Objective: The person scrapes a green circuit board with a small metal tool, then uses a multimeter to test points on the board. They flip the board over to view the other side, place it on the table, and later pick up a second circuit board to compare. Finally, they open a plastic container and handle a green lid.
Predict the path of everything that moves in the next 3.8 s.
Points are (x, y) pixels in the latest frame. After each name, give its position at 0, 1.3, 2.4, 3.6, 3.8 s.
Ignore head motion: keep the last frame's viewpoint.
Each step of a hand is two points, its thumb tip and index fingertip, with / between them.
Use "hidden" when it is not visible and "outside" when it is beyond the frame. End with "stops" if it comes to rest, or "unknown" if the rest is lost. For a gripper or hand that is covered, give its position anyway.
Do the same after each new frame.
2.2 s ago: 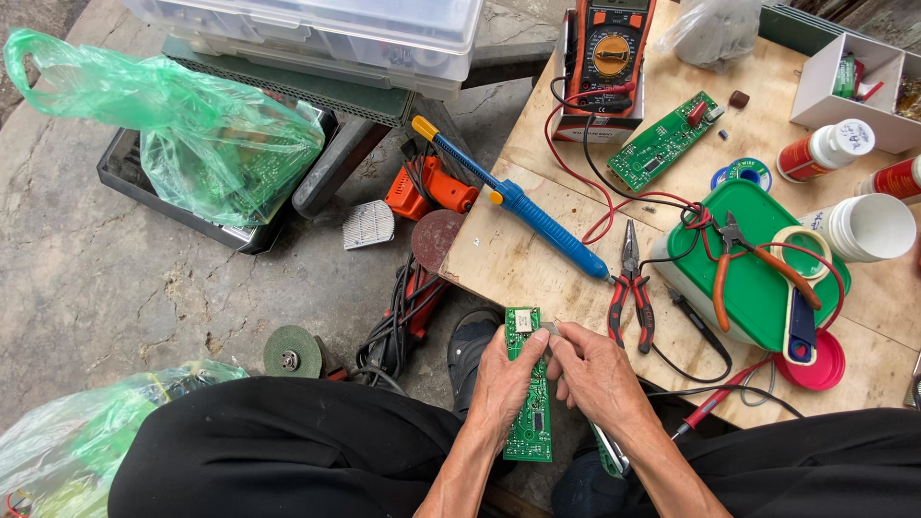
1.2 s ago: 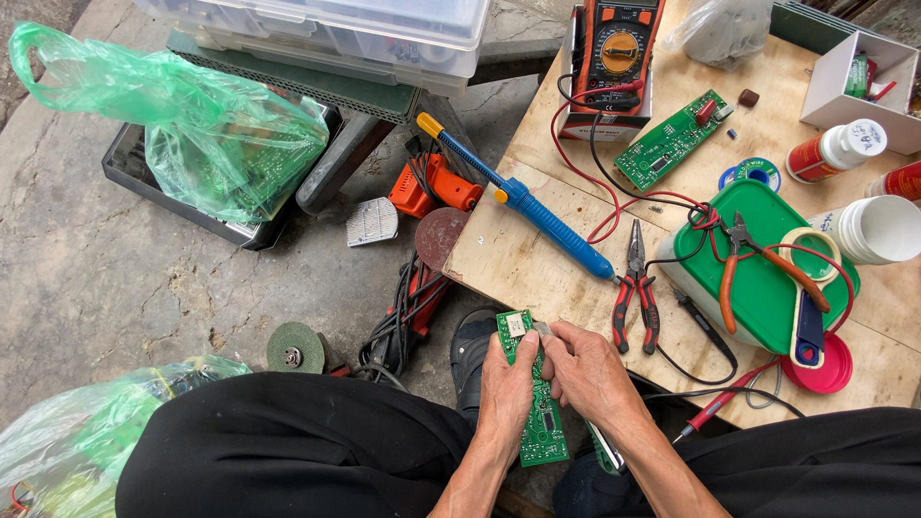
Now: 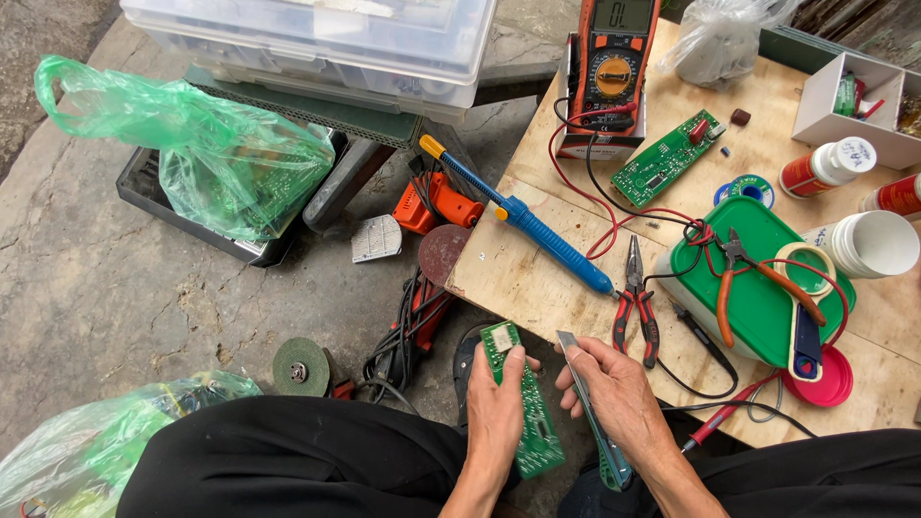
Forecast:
green utility knife: (594, 413) (529, 330) stops
left hand: (515, 348)/(523, 357) (521, 345)/(518, 338) stops
right hand: (570, 351)/(558, 372) (534, 329)/(530, 349) (535, 336)/(532, 363) (535, 336)/(543, 363) (539, 338)/(544, 365)

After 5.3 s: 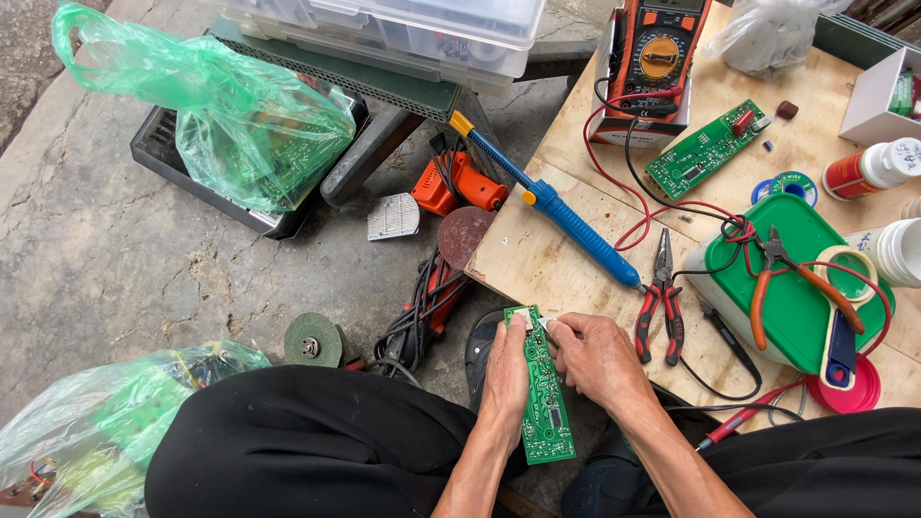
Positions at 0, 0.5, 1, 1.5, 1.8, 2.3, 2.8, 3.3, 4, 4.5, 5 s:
green utility knife: (545, 325) (596, 420) (551, 326) (548, 321) (548, 320) (546, 320) (547, 320) (606, 423) (608, 423) (543, 319) (610, 431)

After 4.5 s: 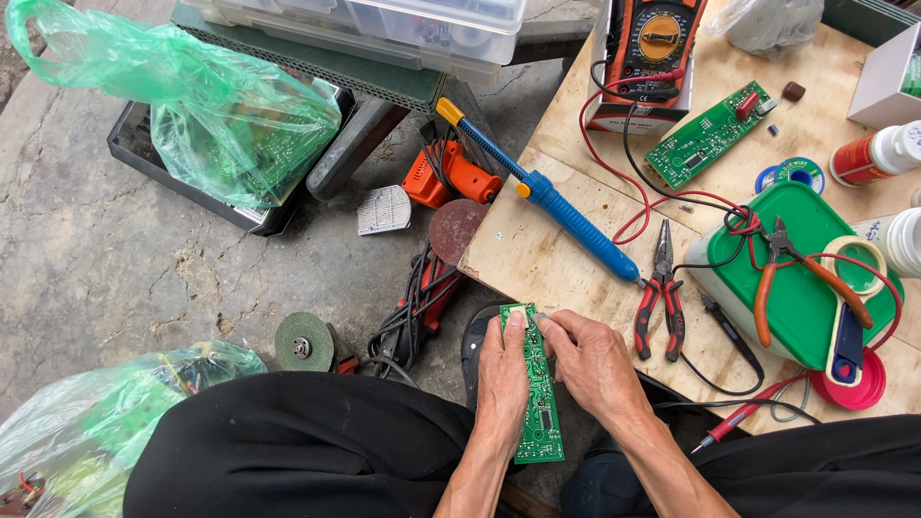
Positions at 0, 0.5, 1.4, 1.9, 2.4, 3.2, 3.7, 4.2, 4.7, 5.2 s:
green circuit board with white square component: (535, 383) (536, 383) (526, 385) (517, 382) stops
green utility knife: (540, 318) (610, 433) (596, 409) (562, 335) (602, 398) (574, 357) stops
right hand: (543, 323)/(552, 358) (550, 326)/(544, 352) (548, 323)/(536, 340) (550, 334)/(547, 333) (574, 332)/(551, 344) (549, 363)/(554, 311) stops

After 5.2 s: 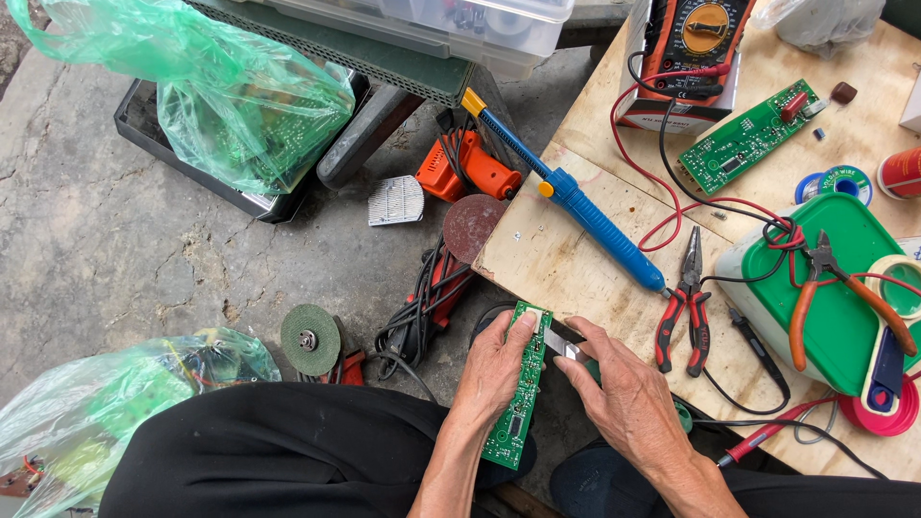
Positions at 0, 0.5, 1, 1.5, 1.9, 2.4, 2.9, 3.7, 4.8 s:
right hand: (561, 367)/(570, 322) (581, 355)/(574, 344) (571, 356)/(561, 355) (562, 363)/(568, 343) (563, 364)/(571, 341) (572, 350)/(574, 375) (568, 359)/(570, 339) stops

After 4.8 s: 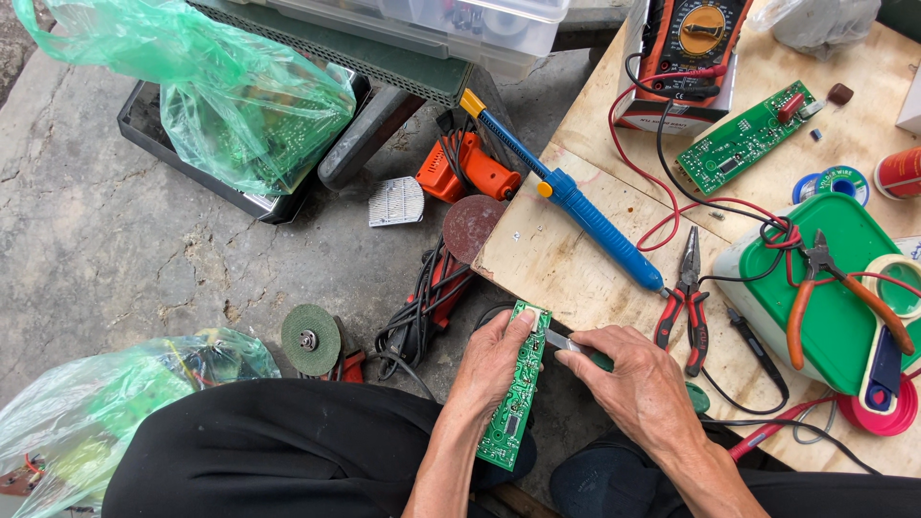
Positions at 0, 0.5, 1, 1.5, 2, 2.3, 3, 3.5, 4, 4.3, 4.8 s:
green utility knife: (602, 361) (600, 360) (604, 358) (597, 339) (597, 346) (597, 349) (572, 329) (588, 346) (586, 341) (565, 344) (565, 333)
right hand: (564, 359)/(570, 341) (561, 358)/(573, 340) (570, 352)/(566, 350) (572, 332)/(582, 360) (571, 341)/(574, 346) (568, 343)/(570, 345) (571, 338)/(581, 344) (569, 343)/(574, 346) (571, 341)/(576, 344) (565, 348)/(580, 359) (572, 341)/(581, 351)

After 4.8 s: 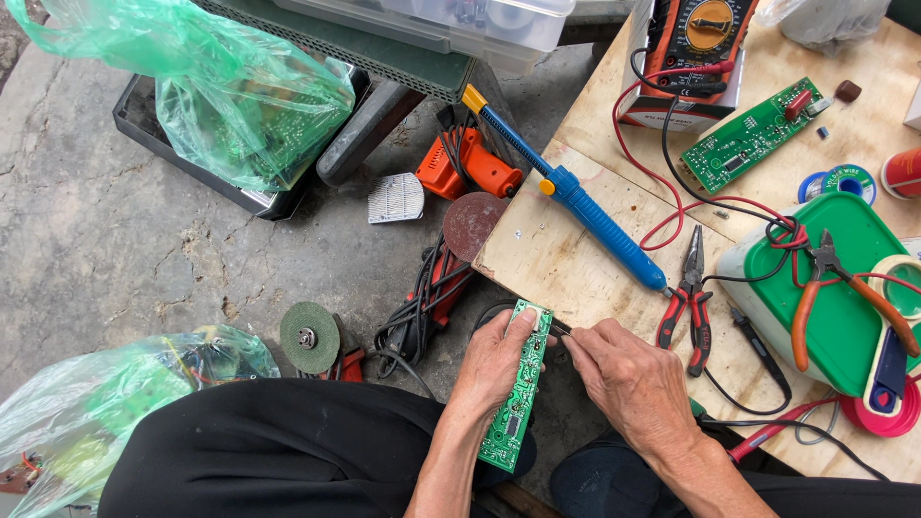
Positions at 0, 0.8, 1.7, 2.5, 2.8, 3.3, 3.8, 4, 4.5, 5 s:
green circuit board with white square component: (518, 386) (519, 386) (559, 373) (556, 262) (575, 265) stops
green utility knife: (564, 334) (572, 324) outside outside stops
red multimeter probe: (758, 437) (758, 437) (758, 437) (758, 437) (758, 437) (742, 450) (756, 498) outside outside (913, 430)
black multimeter probe: (755, 341) (755, 341) (755, 341) (755, 341) (755, 341) (755, 341) (755, 341) (747, 329) (737, 327) (737, 334)
left hand: (531, 311)/(547, 329) (529, 311)/(545, 329) (618, 338)/(571, 306) (639, 289)/(650, 249) (661, 238)/(665, 220) (699, 423)/(678, 454) (798, 420)/(768, 416) (802, 386)/(750, 354) (775, 362)/(737, 356) (800, 369)/(743, 371)
right hand: (571, 342)/(580, 352) (580, 335)/(590, 343) outside outside outside (761, 436)/(749, 427) (770, 507)/(773, 463) outside outside (894, 457)/(849, 470)

